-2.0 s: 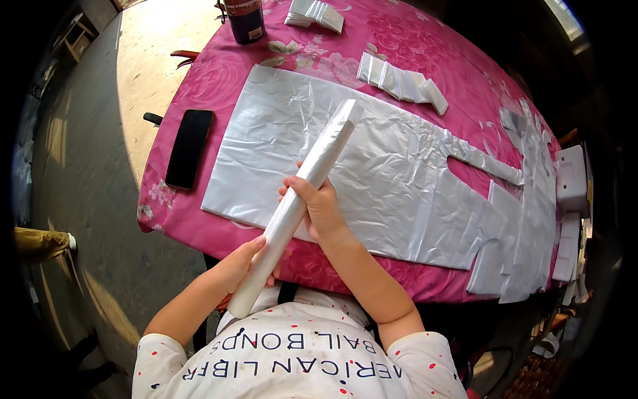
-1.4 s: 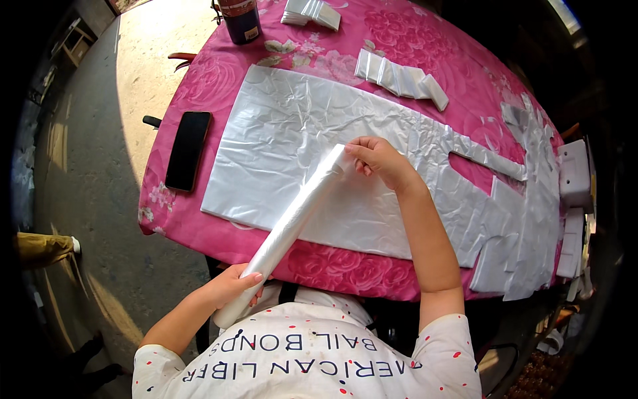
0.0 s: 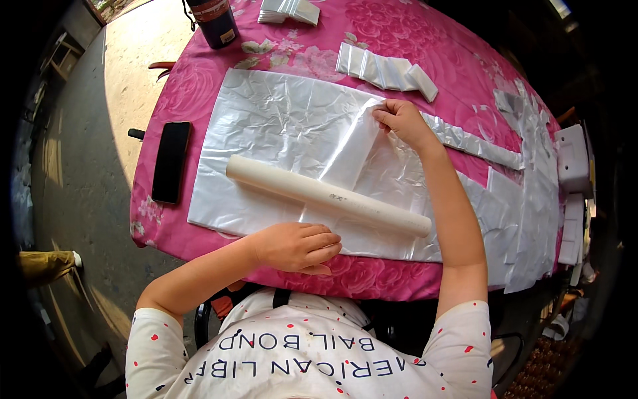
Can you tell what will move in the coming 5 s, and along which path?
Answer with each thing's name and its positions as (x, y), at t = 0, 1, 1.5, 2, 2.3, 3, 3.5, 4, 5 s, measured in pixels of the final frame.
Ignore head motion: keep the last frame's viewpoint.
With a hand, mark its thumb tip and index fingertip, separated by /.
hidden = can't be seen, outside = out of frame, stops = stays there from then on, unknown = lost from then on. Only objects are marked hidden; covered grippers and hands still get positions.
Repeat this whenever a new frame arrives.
white plastic pipe: (330, 198) (440, 164) (335, 191) (353, 130) stops
translucent white plastic bag: (346, 163) (342, 177) (336, 204) (332, 208) (334, 207) (335, 209) (339, 187) (339, 187) (336, 213)
left hand: (319, 271)/(338, 241) (324, 287)/(344, 239) (332, 293)/(348, 262) (313, 288)/(323, 277) (317, 295)/(321, 281) (312, 243)/(325, 214) (340, 248)/(338, 200) (331, 233)/(333, 194) (312, 240)/(328, 218)
right hand: (373, 113)/(373, 117) (439, 184)/(448, 158) (358, 203)/(346, 181) (351, 228)/(331, 216) (343, 247)/(327, 232) (350, 234)/(343, 223) (348, 199)/(348, 209) (350, 216)/(347, 189) (351, 233)/(347, 225)

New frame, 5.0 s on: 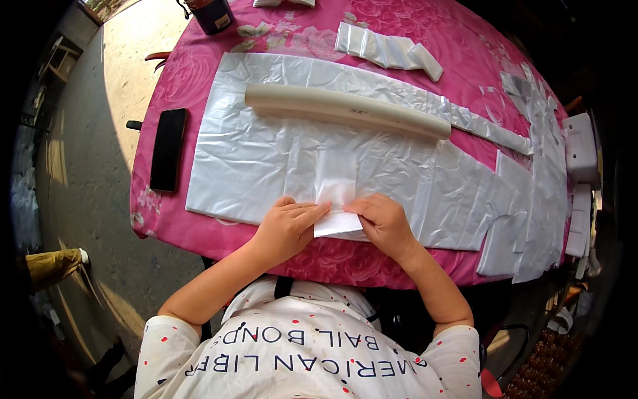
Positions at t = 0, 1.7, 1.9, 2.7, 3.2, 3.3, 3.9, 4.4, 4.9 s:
translucent white plastic bag: (337, 197) (332, 179) (276, 220) (403, 75) (410, 69) (394, 61) hidden hidden hidden
bunch of folded white plastic bags: (388, 51) (388, 51) (388, 51) (388, 51) (382, 57) (378, 56) (373, 95) (351, 183) (311, 158)
left hand: (313, 225)/(329, 202) (288, 263)/(292, 240) (256, 272)/(265, 271) (286, 123)/(283, 92) (370, 43)/(344, 47) (380, 46)/(352, 49) (377, 123)/(361, 84) (363, 218)/(332, 139) (335, 183)/(307, 126)
right hand: (354, 218)/(349, 209) (319, 189)/(321, 155) (267, 229)/(267, 187) (411, 82)/(410, 78) (407, 65)/(417, 69) (394, 62)/(402, 67) (363, 124)/(408, 71) (331, 209)/(380, 144) (335, 182)/(336, 161)

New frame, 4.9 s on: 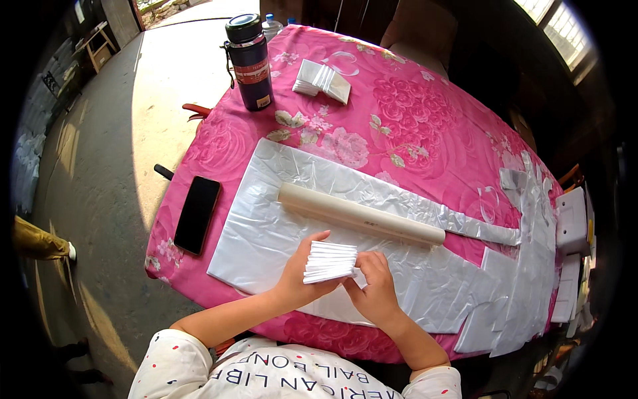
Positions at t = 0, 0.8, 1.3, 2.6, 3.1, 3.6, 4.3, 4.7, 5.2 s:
white plastic pipe: (363, 215) (363, 215) (363, 215) (397, 283) (400, 285) (403, 287) (412, 295) (409, 290) (415, 292)
bunch of folded white plastic bags: (330, 262) (301, 101) stops
translucent white plastic bag: hidden hidden hidden (374, 255) (382, 258) (378, 255) (366, 251) (345, 241) (350, 246)
left hand: (344, 279)/(329, 231) (290, 129)/(303, 108) (293, 150)/(302, 123) (393, 323)/(409, 287) unknown
right hand: (343, 277)/(347, 261) (305, 109)/(308, 119) (334, 167)/(336, 154) (495, 301)/(500, 293) (470, 289)/(481, 276) (497, 307)/(500, 303) (374, 349)/(394, 337) (379, 349)/(394, 342) (385, 352)/(399, 347)

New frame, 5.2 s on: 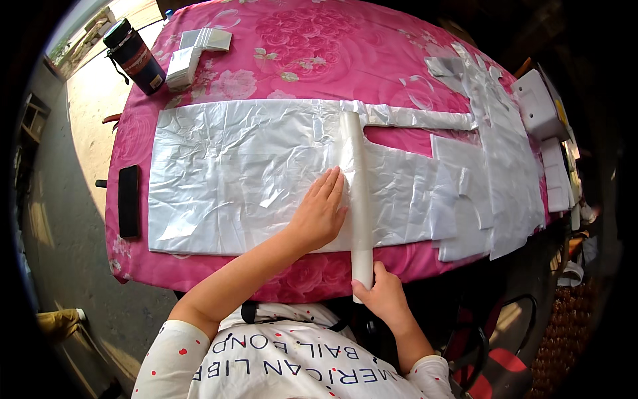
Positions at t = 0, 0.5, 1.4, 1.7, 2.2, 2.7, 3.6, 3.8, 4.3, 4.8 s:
white plastic pipe: (360, 204) (355, 201) (355, 201) (355, 201) (353, 203) (249, 204) (171, 208) (173, 206) (204, 204) (226, 191)
translucent white plastic bag: (267, 177) (270, 174) (260, 172) (252, 174) (256, 175) (215, 182) (172, 179) (179, 175) (212, 175) (229, 168)
left hand: (340, 208)/(341, 174) (341, 211)/(337, 180) (346, 209)/(340, 178) (336, 203)/(336, 172) (316, 108)/(326, 125) (174, 171)/(177, 158) (192, 293)/(174, 258) (180, 302)/(202, 269) (209, 296)/(233, 269) (230, 258)/(231, 246)
right hand: (354, 283)/(370, 273) (352, 150)/(355, 170) (214, 144)/(214, 136) (208, 195)/(207, 156) (356, 229)/(351, 196) (207, 293)/(175, 259) (154, 184)/(168, 152) (156, 167)/(160, 160) (188, 179)/(196, 166) (200, 177)/(216, 165)

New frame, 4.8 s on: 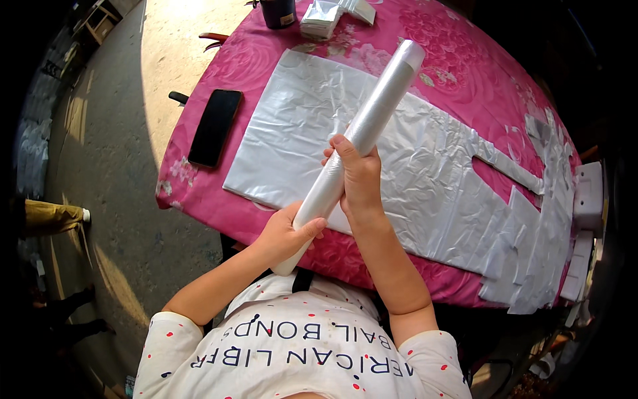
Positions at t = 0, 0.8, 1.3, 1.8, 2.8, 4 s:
white plastic pipe: (345, 160) (360, 166) (327, 215) (319, 223) (345, 196) (467, 170)
translucent white plastic bag: (357, 139) (374, 147) (353, 188) (342, 198) (380, 168) (379, 162)
left hand: (328, 229)/(321, 214) (331, 225)/(332, 210) (291, 254)/(295, 263) (280, 262)/(294, 271) (305, 201)/(322, 175) (346, 270)/(372, 228)
right hand: (336, 136)/(343, 130) (333, 192)/(323, 179) (424, 130)/(408, 133) (394, 149)/(393, 155) (430, 116)/(429, 121) (459, 182)/(468, 158)

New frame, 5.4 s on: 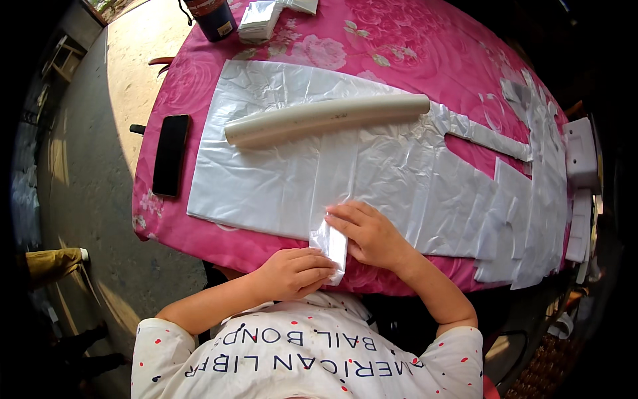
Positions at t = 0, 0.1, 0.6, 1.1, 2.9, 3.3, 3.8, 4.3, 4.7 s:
translucent white plastic bag: (334, 195) (334, 195) (332, 200) (339, 173) (332, 202) (330, 186) (334, 184) (336, 186) (329, 185)
left hand: (323, 286)/(332, 270) (322, 291)/(335, 262) (310, 236)/(327, 217) (328, 218)/(331, 180) (316, 235)/(322, 201) (314, 200)/(295, 158) (356, 220)/(336, 165) (358, 225)/(331, 163) (302, 254)/(301, 223)
right hand: (349, 235)/(331, 220) (348, 230)/(331, 216) (348, 228)/(340, 216) (348, 191)/(353, 203) (349, 220)/(346, 211) (343, 187)/(352, 201) (345, 185)/(351, 200) (352, 203)/(363, 198) (314, 192)/(313, 156)

